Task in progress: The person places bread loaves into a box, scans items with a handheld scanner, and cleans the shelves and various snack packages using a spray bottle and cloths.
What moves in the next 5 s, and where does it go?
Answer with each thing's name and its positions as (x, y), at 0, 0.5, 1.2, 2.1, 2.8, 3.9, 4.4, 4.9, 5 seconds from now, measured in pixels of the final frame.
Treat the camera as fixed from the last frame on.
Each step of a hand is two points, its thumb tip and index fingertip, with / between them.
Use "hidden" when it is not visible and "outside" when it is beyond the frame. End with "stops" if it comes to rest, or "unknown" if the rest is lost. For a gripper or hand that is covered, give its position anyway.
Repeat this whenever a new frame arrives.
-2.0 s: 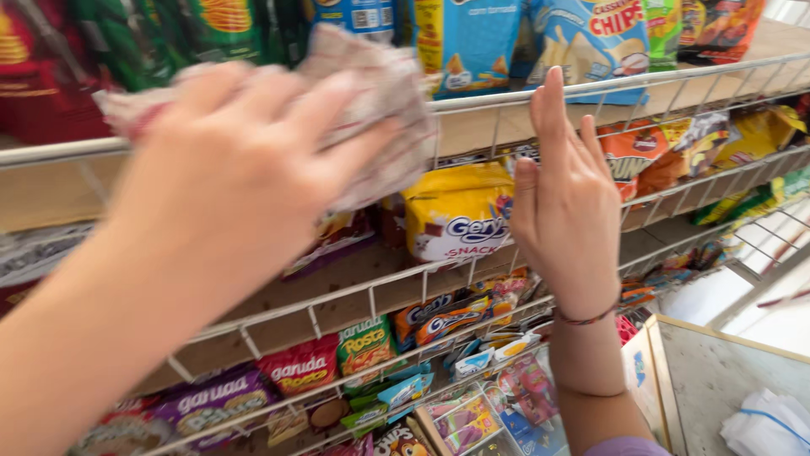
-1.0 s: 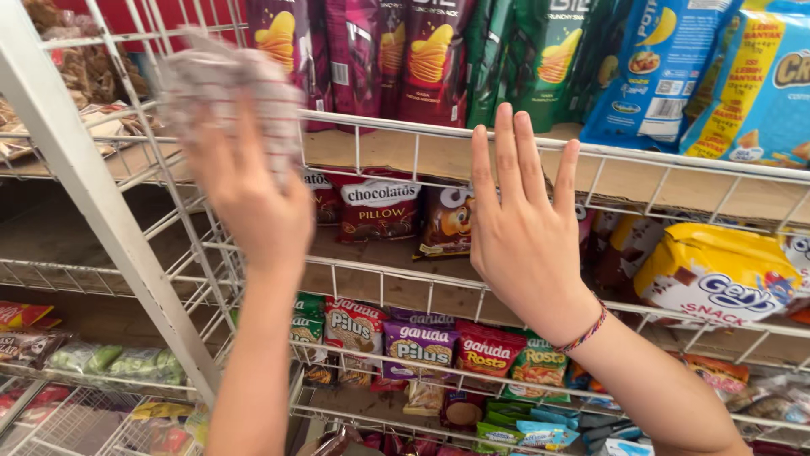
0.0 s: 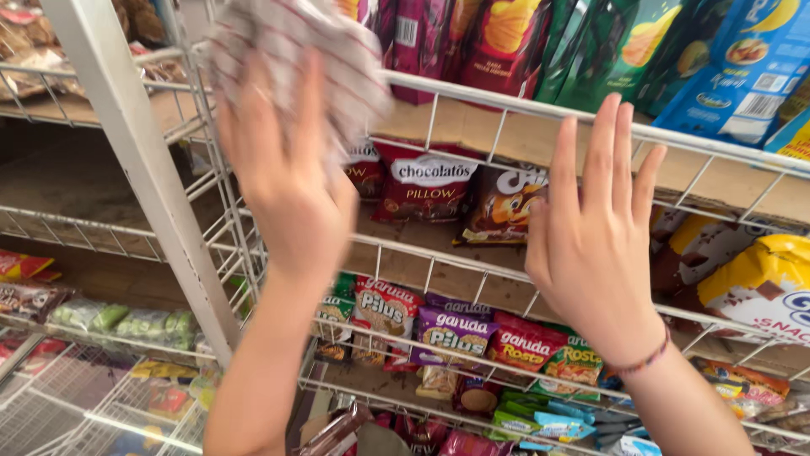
red and white checkered cloth: (297, 70) (346, 226) (393, 238) (426, 252) (391, 392) (312, 369) (436, 402) (341, 386) (334, 388)
left hand: (320, 147)/(321, 77) (364, 262)/(382, 235) (411, 285)/(434, 247) (457, 289)/(460, 264) (404, 432)/(417, 395) (319, 396)/(336, 367) (447, 437)/(456, 422) (335, 395)/(343, 396) (316, 391)/(333, 394)
right hand: (540, 213)/(570, 131) (486, 327)/(489, 274) (589, 340)/(574, 309) (692, 413)/(689, 398) outside/(466, 434) (429, 444)/(430, 405) (483, 427)/(471, 399) outside/(489, 429) outside/(489, 431)

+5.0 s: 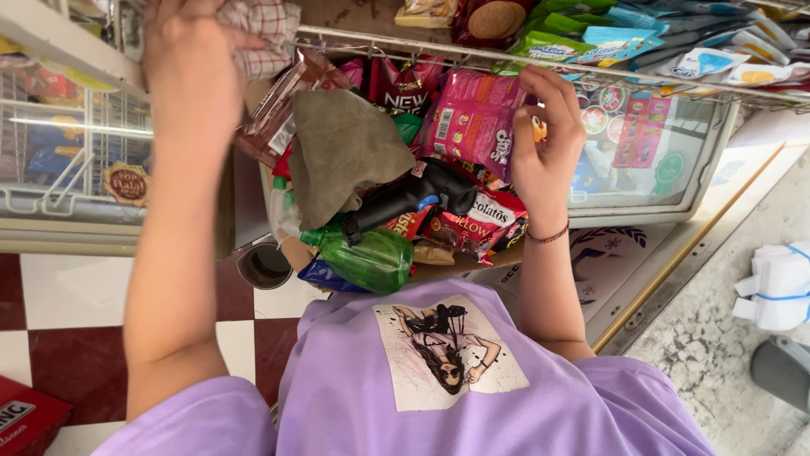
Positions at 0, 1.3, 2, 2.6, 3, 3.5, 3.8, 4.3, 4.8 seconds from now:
red and white checkered cloth: (259, 35) (529, 195) (505, 227) (537, 212) (538, 227) stops
olive green cloth: (344, 149) (358, 125) (421, 116) (310, 166) (216, 209) (193, 250) (337, 162) (749, 266) (749, 393)
green spray bottle: (358, 255) (358, 255) (358, 255) (358, 255) (353, 262) (364, 268) (459, 243) (671, 293) (671, 383)
left hand: (225, 43)/(258, 46) (354, 146)/(347, 108) (411, 132)/(419, 95) unknown
right hand: (527, 109)/(522, 74) (545, 192)/(553, 188) (515, 232)/(505, 213) (529, 247)/(516, 222) (378, 296)/(376, 243) (386, 320)/(385, 229) (460, 306)/(497, 210) (629, 284)/(724, 312) (654, 360)/(690, 406)

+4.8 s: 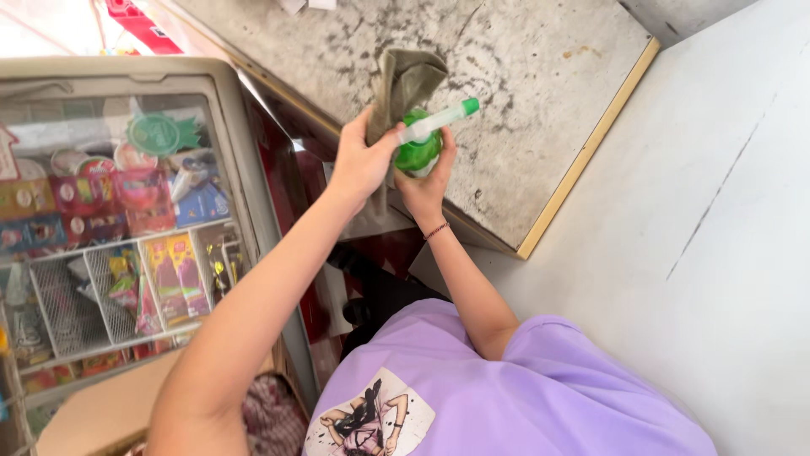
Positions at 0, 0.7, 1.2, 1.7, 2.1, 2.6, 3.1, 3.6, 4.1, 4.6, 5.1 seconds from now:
olive green cloth: (402, 89) (233, 144) outside outside outside outside outside outside outside outside outside
left hand: (401, 127)/(404, 110) (248, 159)/(253, 145) outside outside outside outside outside outside outside outside outside
right hand: (395, 162)/(441, 126) (343, 211)/(367, 185) (192, 419)/(151, 419) outside outside outside outside outside outside outside outside

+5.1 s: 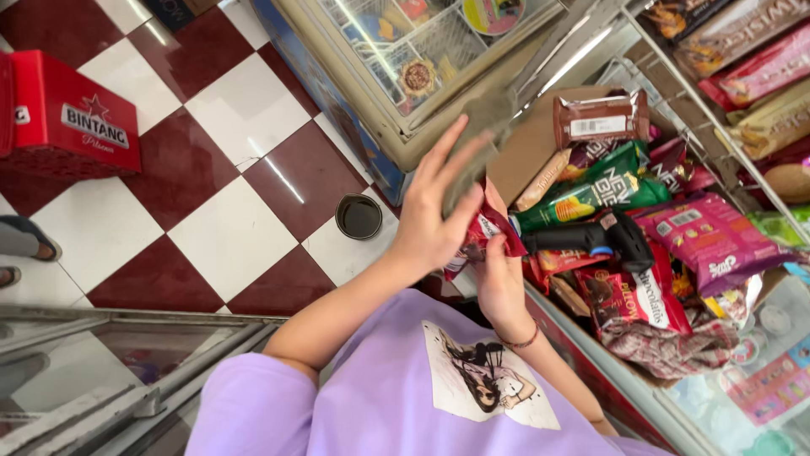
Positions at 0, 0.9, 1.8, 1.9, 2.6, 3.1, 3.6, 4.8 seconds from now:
red and white checkered cloth: (668, 347) (668, 347) (668, 347) (683, 341) (802, 380) (711, 286) (662, 190) (638, 193)
olive green cloth: (478, 139) (576, 226) (679, 177) stops
red Chocolatos Pillow snack bag: (487, 231) (670, 241) outside (806, 443) outside outside (763, 236) (763, 335)
left hand: (483, 201)/(488, 149) (543, 243)/(579, 234) (683, 362)/(732, 362) (686, 351)/(729, 356) outside (730, 355)/(788, 318) (727, 269)/(734, 195) (622, 228)/(656, 205)
right hand: (505, 228)/(492, 196) (725, 279)/(701, 254) outside outside (776, 405)/(786, 382) outside (767, 284)/(777, 268) outside/(802, 338)

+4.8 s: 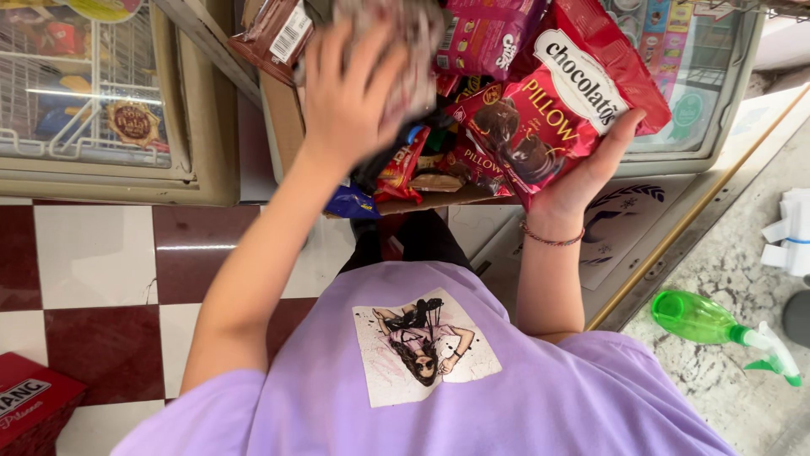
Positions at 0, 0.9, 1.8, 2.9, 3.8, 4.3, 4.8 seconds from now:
red and white checkered cloth: (386, 57) (368, 49) stops
black handheld barcode scanner: (386, 152) (400, 123) (452, 181) (318, 47) hidden hidden outside
red Chocolatos Pillow snack bag: (567, 101) (502, 85) (558, 77) outside hidden hidden hidden
left hand: (398, 108)/(397, 64) (396, 143)/(382, 119) (465, 214)/(457, 174) (342, 97)/(361, 1) unknown
right hand: (641, 118)/(598, 71) (525, 118)/(517, 95) (580, 95)/(555, 73) outside unknown

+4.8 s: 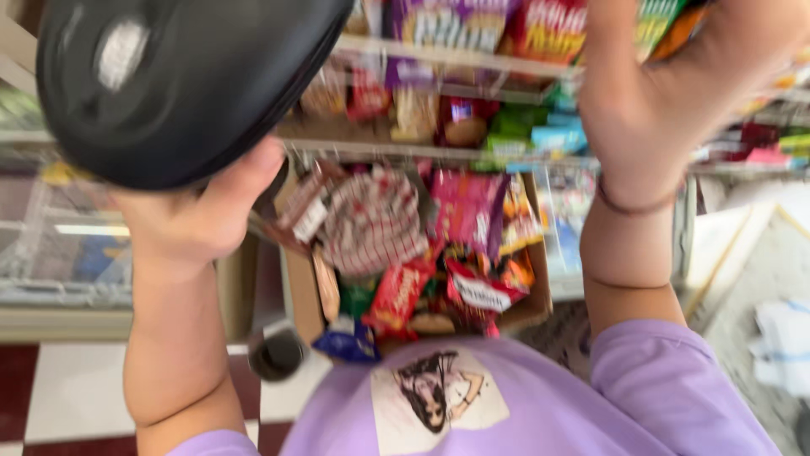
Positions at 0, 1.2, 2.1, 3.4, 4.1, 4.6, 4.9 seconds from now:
black handheld barcode scanner: (184, 76) (391, 303) (426, 380) (168, 301) outside outside outside
red Chocolatos Pillow snack bag: (478, 298) (499, 307) (463, 272) (360, 193) outside hidden hidden
left hand: (287, 136)/(254, 96) (400, 345)/(414, 308) (432, 398)/(420, 362) (242, 345)/(213, 222) unknown
right hand: (616, 4)/outside (503, 309)/(518, 315) (481, 284)/(477, 268) (379, 234)/(387, 160) outside unknown

